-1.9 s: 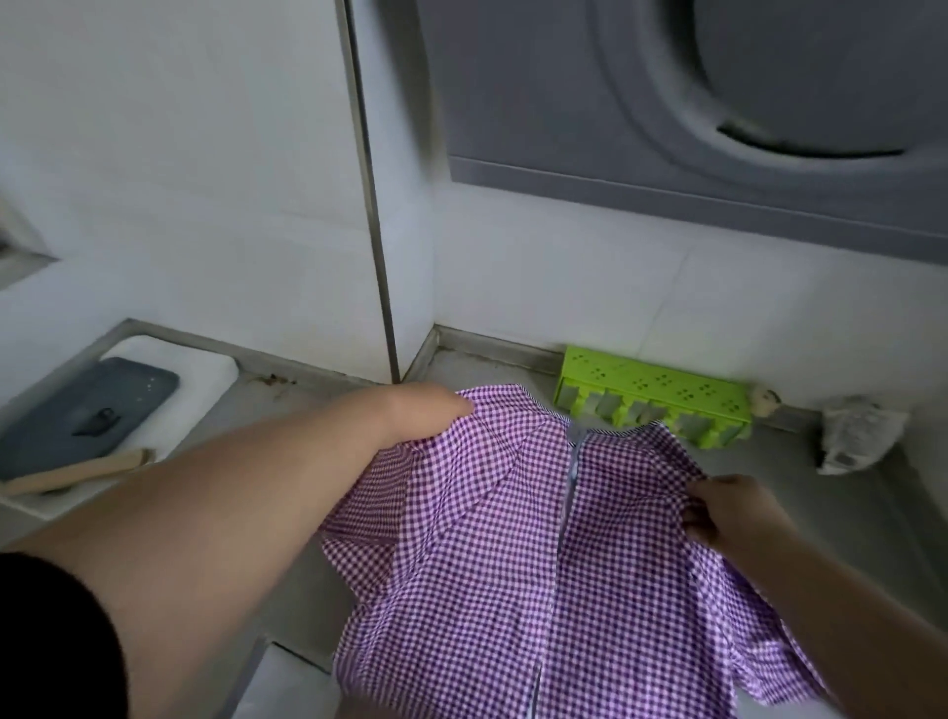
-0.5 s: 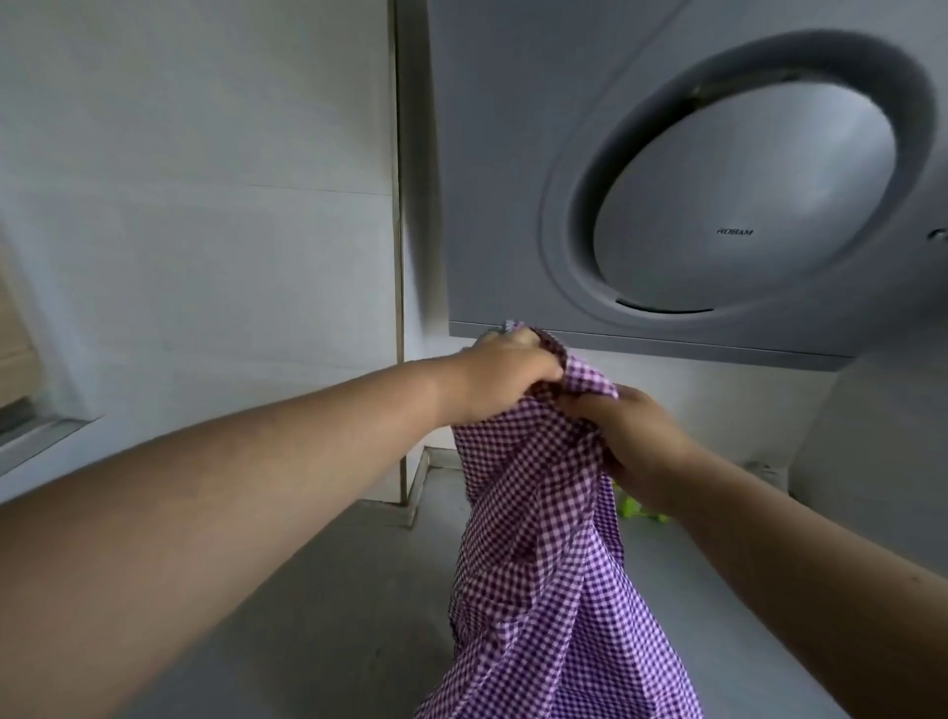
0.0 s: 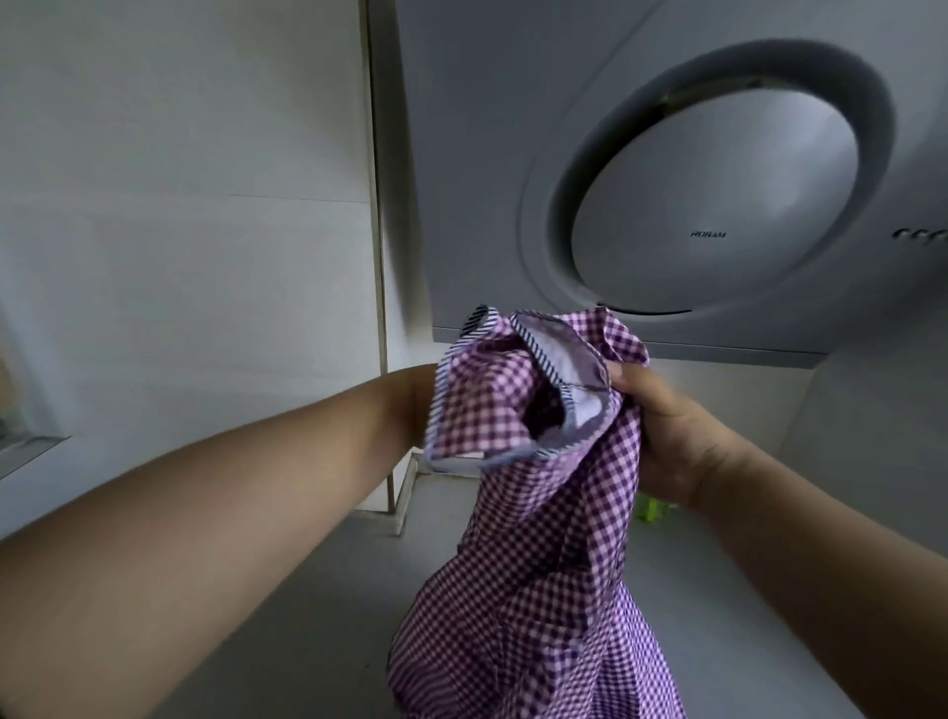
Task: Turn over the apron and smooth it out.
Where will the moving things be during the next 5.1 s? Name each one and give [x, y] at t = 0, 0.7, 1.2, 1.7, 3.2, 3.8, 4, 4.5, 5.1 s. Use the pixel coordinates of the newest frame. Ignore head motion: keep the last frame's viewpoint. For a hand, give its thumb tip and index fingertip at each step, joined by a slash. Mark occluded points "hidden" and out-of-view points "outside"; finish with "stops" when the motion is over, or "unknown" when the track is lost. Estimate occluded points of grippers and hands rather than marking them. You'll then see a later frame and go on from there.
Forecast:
purple checkered apron with bear print: [548, 556] [540, 537] [559, 605] [506, 607] [490, 636] [621, 639] [631, 636] [622, 635] [603, 650]
right hand: [582, 377]/[533, 383] [677, 437]/[683, 451] [570, 449]/[557, 453] [607, 498]/[593, 505] [713, 625]/[743, 656] [861, 579]/[867, 584] [782, 579]/[776, 572] [676, 618]/[683, 583] [610, 617]/[612, 573]

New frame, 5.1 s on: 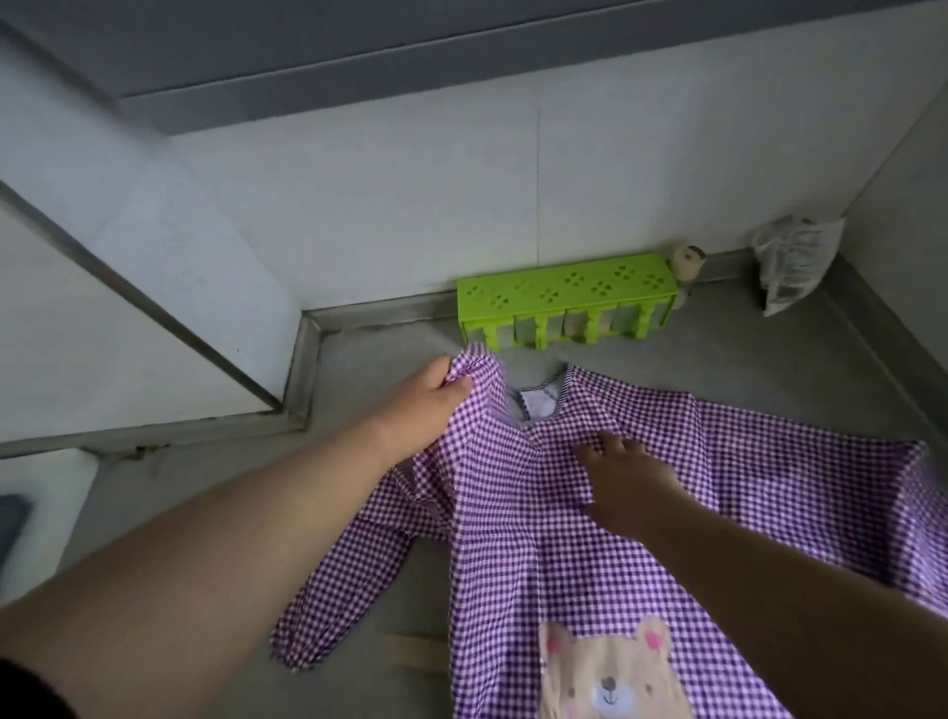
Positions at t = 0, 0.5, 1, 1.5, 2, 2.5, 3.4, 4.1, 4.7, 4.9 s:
purple checkered apron with bear print: [555, 563] [554, 581] [534, 587] [523, 587] [530, 567] [536, 572] [530, 578] [498, 562] [515, 565] [525, 562]
left hand: [469, 374]/[469, 366] [488, 412]/[486, 415] [440, 447]/[450, 456] [380, 498]/[354, 492] [474, 425]/[451, 427] [469, 409]/[463, 403] [327, 539]/[329, 533] [237, 536]/[195, 575] [329, 512]/[360, 553] [368, 550]/[376, 558]
right hand: [571, 502]/[577, 437] [530, 515]/[521, 433] [520, 515]/[524, 420] [511, 517]/[522, 416] [515, 514]/[539, 432] [518, 513]/[534, 422] [470, 529]/[507, 448] [462, 524]/[511, 429] stops

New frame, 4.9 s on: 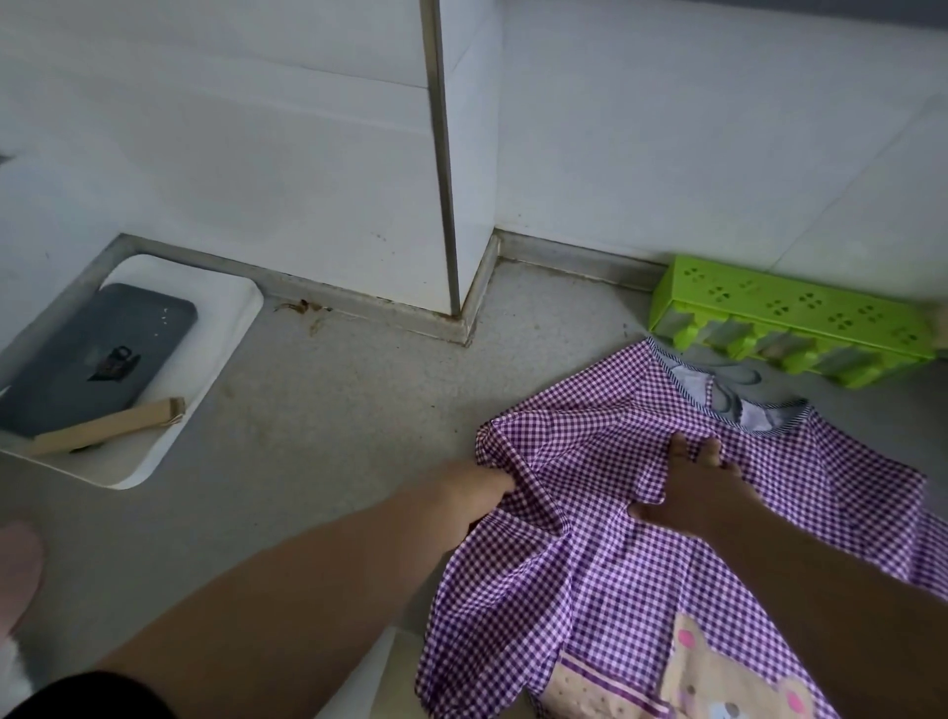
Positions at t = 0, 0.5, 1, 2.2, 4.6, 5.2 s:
purple checkered apron with bear print: [681, 563] [679, 560] [678, 555] [682, 534] [689, 529] [669, 491]
left hand: [521, 485]/[507, 493] [408, 391]/[399, 401] [481, 488]/[466, 433] [538, 506]/[514, 489] [534, 564]/[510, 542] [521, 497]/[520, 443]
right hand: [618, 501]/[684, 428] [620, 500]/[685, 429] [621, 500]/[686, 428] [642, 556]/[689, 464] [645, 531]/[698, 447] [641, 521]/[673, 431]

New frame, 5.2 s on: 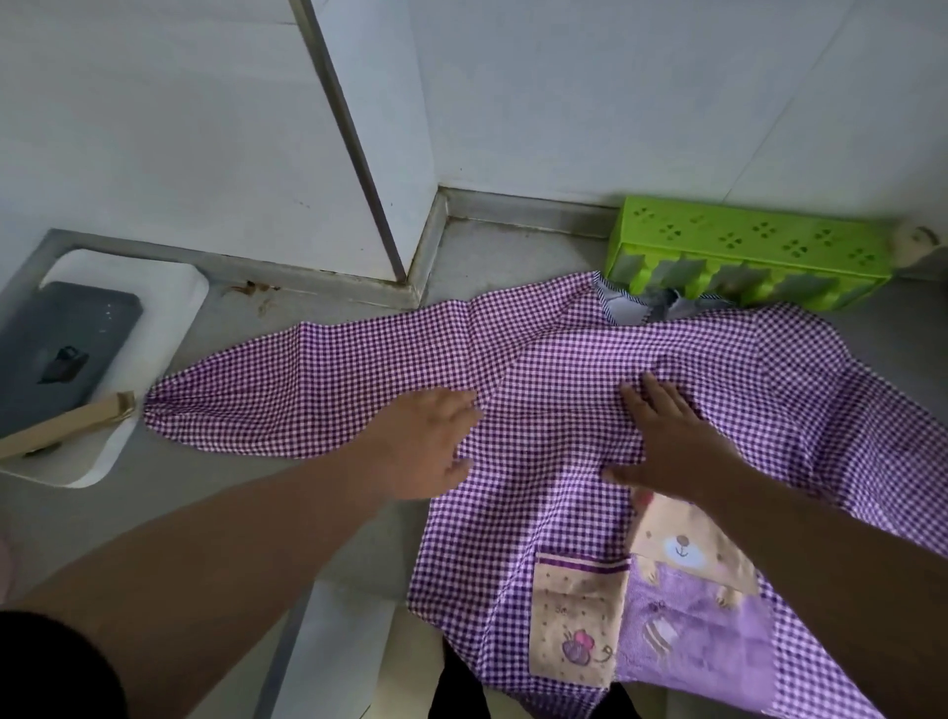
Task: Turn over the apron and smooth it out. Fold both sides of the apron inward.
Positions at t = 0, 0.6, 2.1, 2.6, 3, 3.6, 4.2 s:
purple checkered apron with bear print: [622, 437] [620, 451] [635, 477] stops
left hand: [473, 457]/[473, 404] [529, 545]/[529, 424] [457, 584]/[447, 547] [440, 541]/[406, 511] [470, 556]/[487, 450] [498, 542]/[513, 420] [499, 520]/[516, 420]
right hand: [597, 469]/[629, 378] [772, 576]/[842, 559] [624, 597]/[652, 497] [624, 599]/[661, 484] [677, 607]/[714, 488] [707, 617]/[725, 484] [580, 475]/[591, 382]

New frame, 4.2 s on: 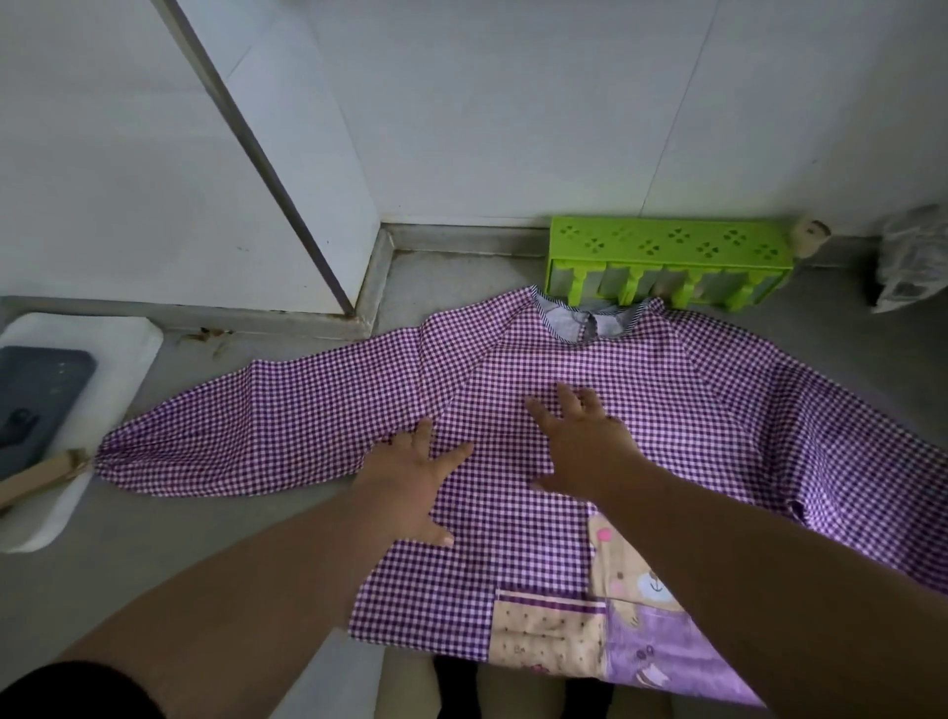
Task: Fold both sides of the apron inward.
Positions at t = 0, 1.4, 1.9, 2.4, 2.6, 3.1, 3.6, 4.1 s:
purple checkered apron with bear print: [578, 474] [528, 458] [534, 461] [563, 470] [576, 474] stops
left hand: [455, 537]/[466, 436] [216, 456]/[173, 485] [237, 385]/[242, 389] [527, 438]/[524, 336] [483, 472]/[481, 403] [470, 472]/[478, 409] [480, 478]/[492, 410] [479, 481]/[494, 408]
right hand: [530, 482]/[532, 391] [514, 497]/[519, 389] [513, 494]/[517, 391] [525, 489]/[532, 409] [527, 489]/[537, 433] [562, 482]/[563, 437] [640, 443]/[624, 378] [670, 446]/[652, 438]

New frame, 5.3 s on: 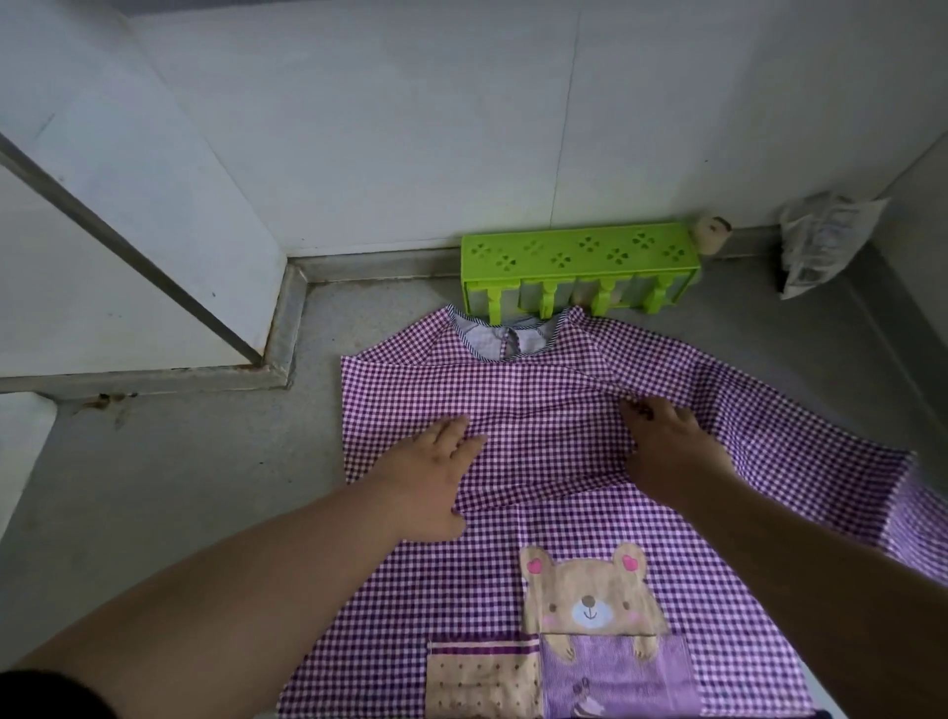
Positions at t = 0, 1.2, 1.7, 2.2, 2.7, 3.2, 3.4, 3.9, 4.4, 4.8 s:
purple checkered apron with bear print: [518, 504] [546, 497] [540, 499] [540, 516] [518, 509] stops
left hand: [460, 517]/[480, 430] [542, 506]/[539, 444] [525, 494]/[537, 443] [511, 482]/[511, 428] [472, 453]/[456, 416] [543, 367]/[546, 356] [518, 359]/[532, 354] [390, 458]/[386, 441] [419, 492]/[413, 445] [422, 507]/[420, 430]
right hand: [627, 457]/[623, 401] [870, 571]/[929, 576] [888, 470]/[868, 443] [574, 439]/[563, 415] [574, 493]/[551, 434] [585, 486]/[537, 437] [582, 487]/[543, 436] [573, 487]/[556, 420] [613, 468]/[620, 400] [637, 491]/[639, 397]

